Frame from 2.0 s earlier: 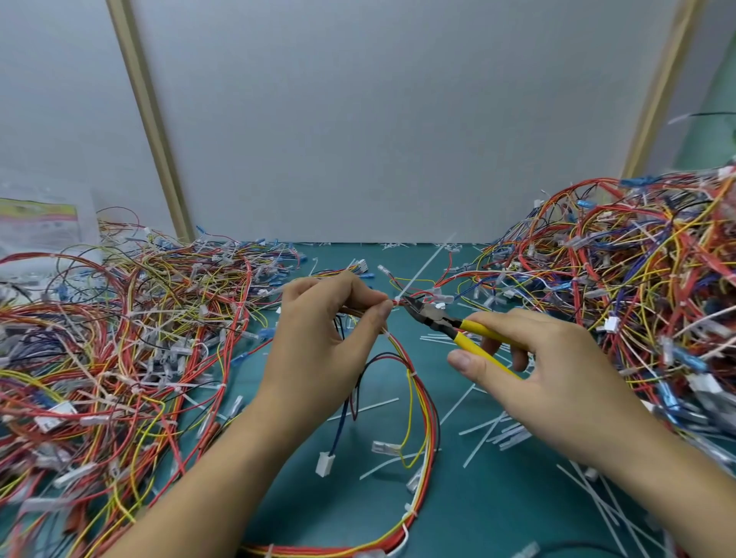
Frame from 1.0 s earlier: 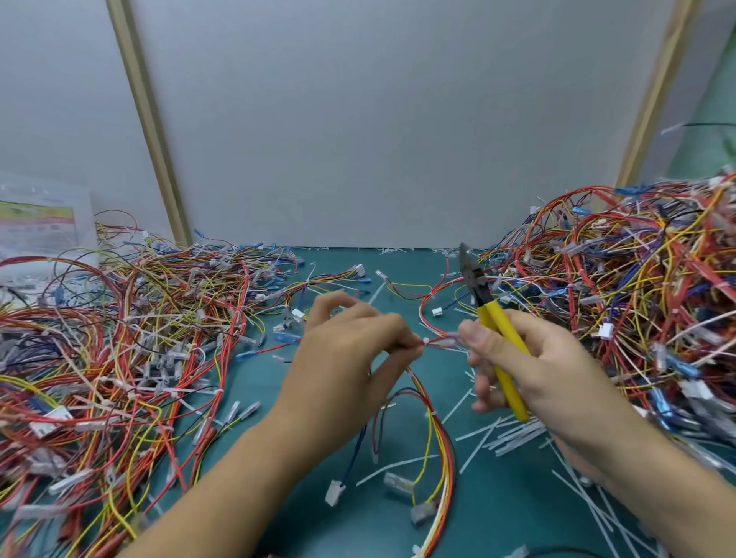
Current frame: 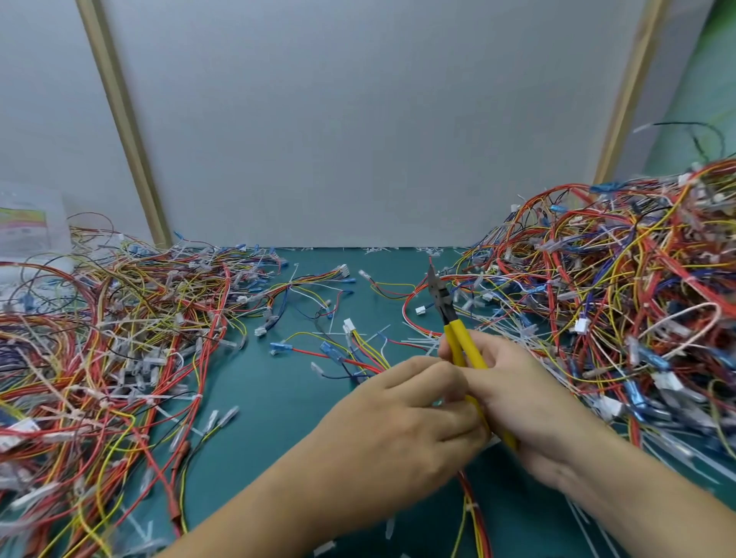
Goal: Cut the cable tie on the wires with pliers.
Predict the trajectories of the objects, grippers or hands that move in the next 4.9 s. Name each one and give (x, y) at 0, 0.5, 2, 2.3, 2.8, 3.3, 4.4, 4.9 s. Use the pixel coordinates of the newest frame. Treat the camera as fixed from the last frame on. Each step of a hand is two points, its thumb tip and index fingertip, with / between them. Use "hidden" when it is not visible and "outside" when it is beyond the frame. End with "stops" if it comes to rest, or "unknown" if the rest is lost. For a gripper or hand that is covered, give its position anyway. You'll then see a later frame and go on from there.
yellow-handled cutting pliers: (458, 335) (525, 300) (505, 295) (437, 347) (439, 345) (438, 346) (441, 343) (481, 309)
red, yellow and blue wire bundle: (460, 466) (473, 399) (435, 394) (408, 377) (412, 376) (413, 377) (417, 377) (425, 415)
left hand: (477, 416)/(468, 424) (396, 316)/(383, 372) (413, 340)/(411, 333) (371, 313)/(372, 274) (376, 311)/(379, 273) (375, 314)/(377, 274) (378, 317)/(383, 293) (406, 383)/(426, 366)
right hand: (421, 373)/(432, 359) (464, 317)/(485, 299) (443, 321)/(466, 318) (429, 354)/(432, 369) (429, 351)/(419, 358) (428, 352)/(416, 357) (437, 348)/(434, 379) (451, 322)/(436, 326)

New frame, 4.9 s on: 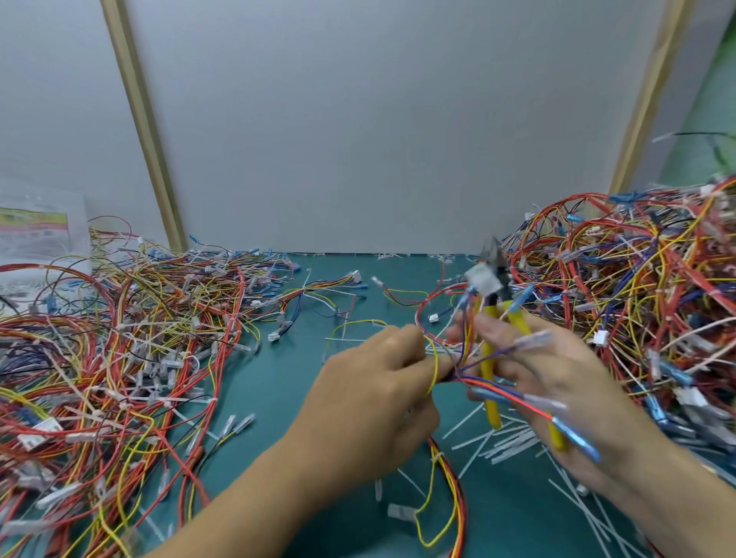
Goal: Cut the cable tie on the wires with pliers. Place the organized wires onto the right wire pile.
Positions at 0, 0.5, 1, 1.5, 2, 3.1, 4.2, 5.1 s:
yellow-handled cutting pliers: (501, 320) (517, 319) (511, 344) (530, 302) (453, 350) (463, 354) (635, 367) (429, 466)
red, yellow and blue wire bundle: (443, 426) (430, 412) (429, 421) (477, 411) (451, 413) (460, 419) (489, 418) outside
left hand: (422, 392)/(443, 375) (360, 297)/(394, 351) (353, 314)/(337, 303) (337, 293)/(334, 274) (382, 316)/(360, 254) (396, 333)/(377, 269) (424, 286)/(432, 288) outside
right hand: (471, 333)/(454, 336) (488, 361)/(465, 320) (484, 317)/(471, 324) (520, 300)/(513, 289) (433, 358)/(431, 335) (447, 359)/(460, 367) (648, 316)/(562, 343) (414, 419)/(419, 380)

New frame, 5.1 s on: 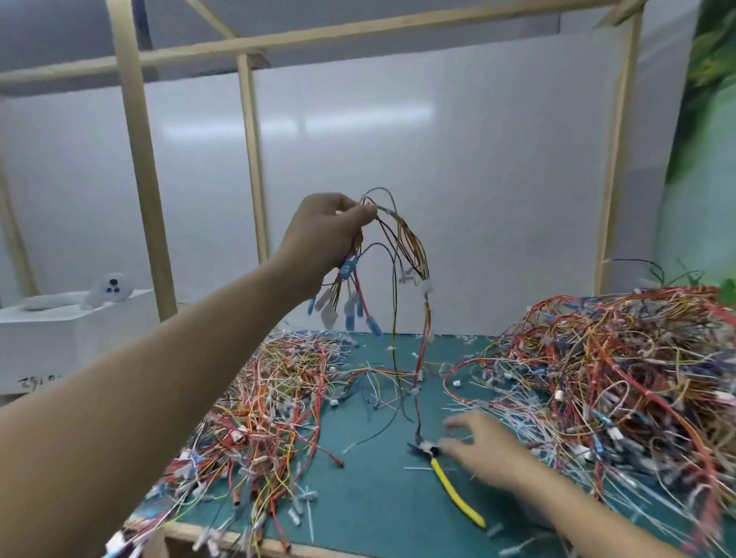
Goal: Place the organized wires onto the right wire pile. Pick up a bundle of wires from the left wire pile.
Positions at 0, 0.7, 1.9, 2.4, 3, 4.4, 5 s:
red, yellow and blue wire bundle: (420, 270) (437, 227) hidden hidden hidden hidden hidden
red, yellow and white wire bundle: hidden hidden (318, 398) (315, 411) (350, 378) (432, 278) (404, 318)
left hand: (374, 206)/(369, 224) (344, 172)/(348, 192) (266, 394)/(268, 404) (315, 392)/(309, 398) (385, 422)/(373, 434) (449, 350)/(448, 355) (416, 323)/(428, 323)
right hand: (437, 436)/(441, 417) (461, 307)/(454, 317) (404, 393)/(411, 391) (367, 413)/(369, 421) (349, 381)/(344, 392) (414, 209)/(404, 215) (446, 332)/(433, 351)

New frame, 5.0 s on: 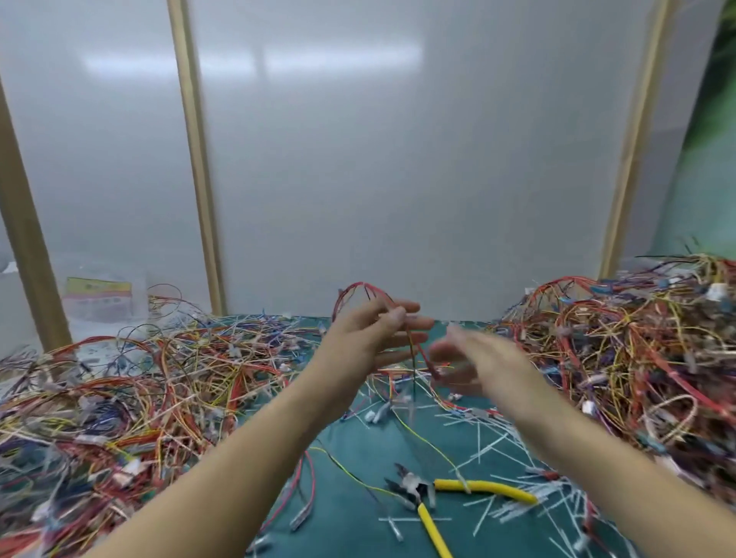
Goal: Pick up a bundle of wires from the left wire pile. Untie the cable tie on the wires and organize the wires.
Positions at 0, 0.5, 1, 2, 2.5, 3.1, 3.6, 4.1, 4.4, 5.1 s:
red, yellow and white wire bundle: (385, 305) (399, 362) (387, 357) (389, 389) (385, 400) (421, 422) (430, 427) (426, 434) (409, 441) (409, 442)
left hand: (403, 312)/(418, 312) (367, 328)/(392, 381) (416, 355)/(418, 381) (433, 434)/(419, 444) (363, 365)/(379, 377) (444, 414)/(422, 434) (439, 413)/(425, 444) (395, 370)/(406, 413) (412, 406)/(420, 420) (422, 409)/(432, 412)
right hand: (446, 326)/(426, 352) (442, 420)/(445, 441) (462, 383)/(460, 380) (445, 432)/(463, 446) (452, 445)/(470, 460) (439, 424)/(449, 452) (450, 427)/(484, 455) (457, 442)/(478, 471) (428, 500)/(460, 520) (430, 429)/(433, 446)

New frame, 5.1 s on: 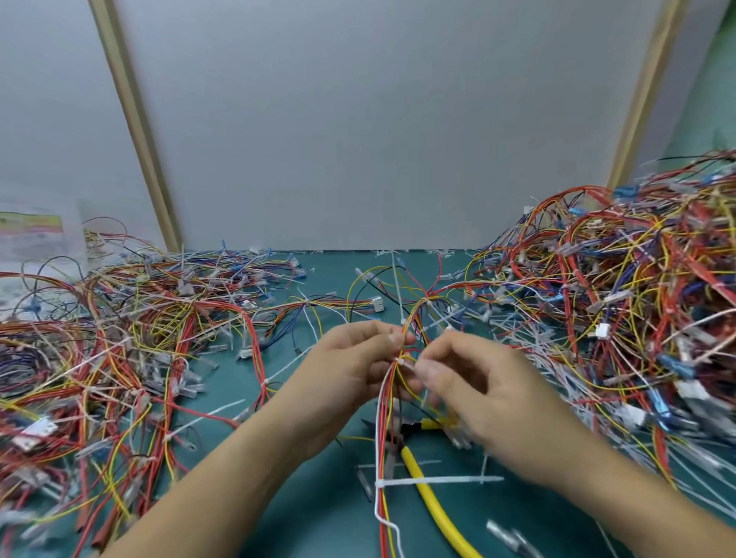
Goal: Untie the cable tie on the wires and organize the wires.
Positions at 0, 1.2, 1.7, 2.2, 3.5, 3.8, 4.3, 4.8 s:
red, yellow and white wire bundle: (389, 380) (406, 391) (402, 390) (396, 388) (386, 386) (384, 388) (394, 390) (382, 382)
left hand: (404, 341)/(417, 344) (419, 382)/(431, 360) (418, 344)/(439, 360) (426, 363)/(416, 372) (421, 371)/(439, 367) (423, 371)/(435, 353) (431, 376)/(443, 355) (386, 299)/(376, 331)
right hand: (415, 364)/(419, 384) (439, 383)/(468, 409) (429, 402)/(463, 424) (424, 361)/(457, 406) (449, 346)/(443, 366) (438, 344)/(437, 355) (444, 347)/(448, 358) (439, 347)/(443, 356)

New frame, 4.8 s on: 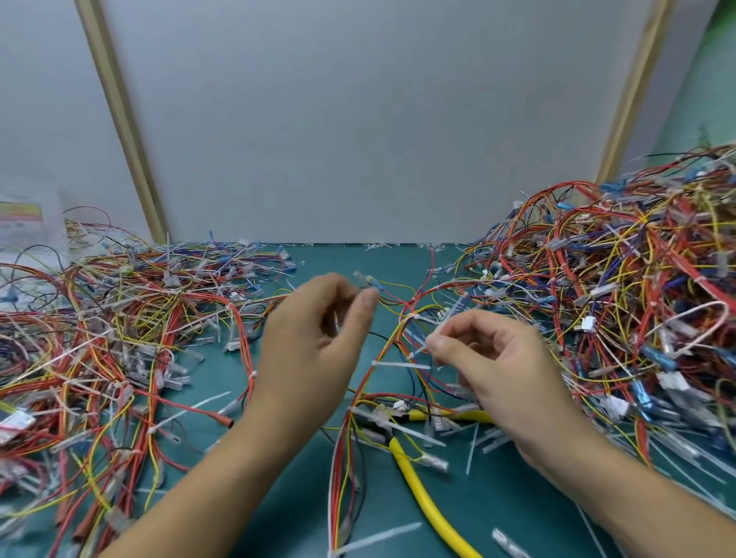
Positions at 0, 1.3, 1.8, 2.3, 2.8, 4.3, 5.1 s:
red, yellow and white wire bundle: (370, 374) (360, 401) (361, 396) (359, 389) (364, 387) (397, 386) (415, 363)
left hand: (375, 290)/(365, 322) (416, 355)/(409, 373) (413, 361)/(404, 335) (399, 358)/(399, 332) (358, 287)/(379, 322) (404, 334)/(428, 316) (424, 383)/(413, 410)
right hand: (428, 338)/(432, 348) (410, 365)/(430, 386) (408, 365)/(433, 386) (419, 363)/(447, 397) (441, 330)/(466, 373) (407, 344)/(417, 355) (428, 215)/(440, 238)

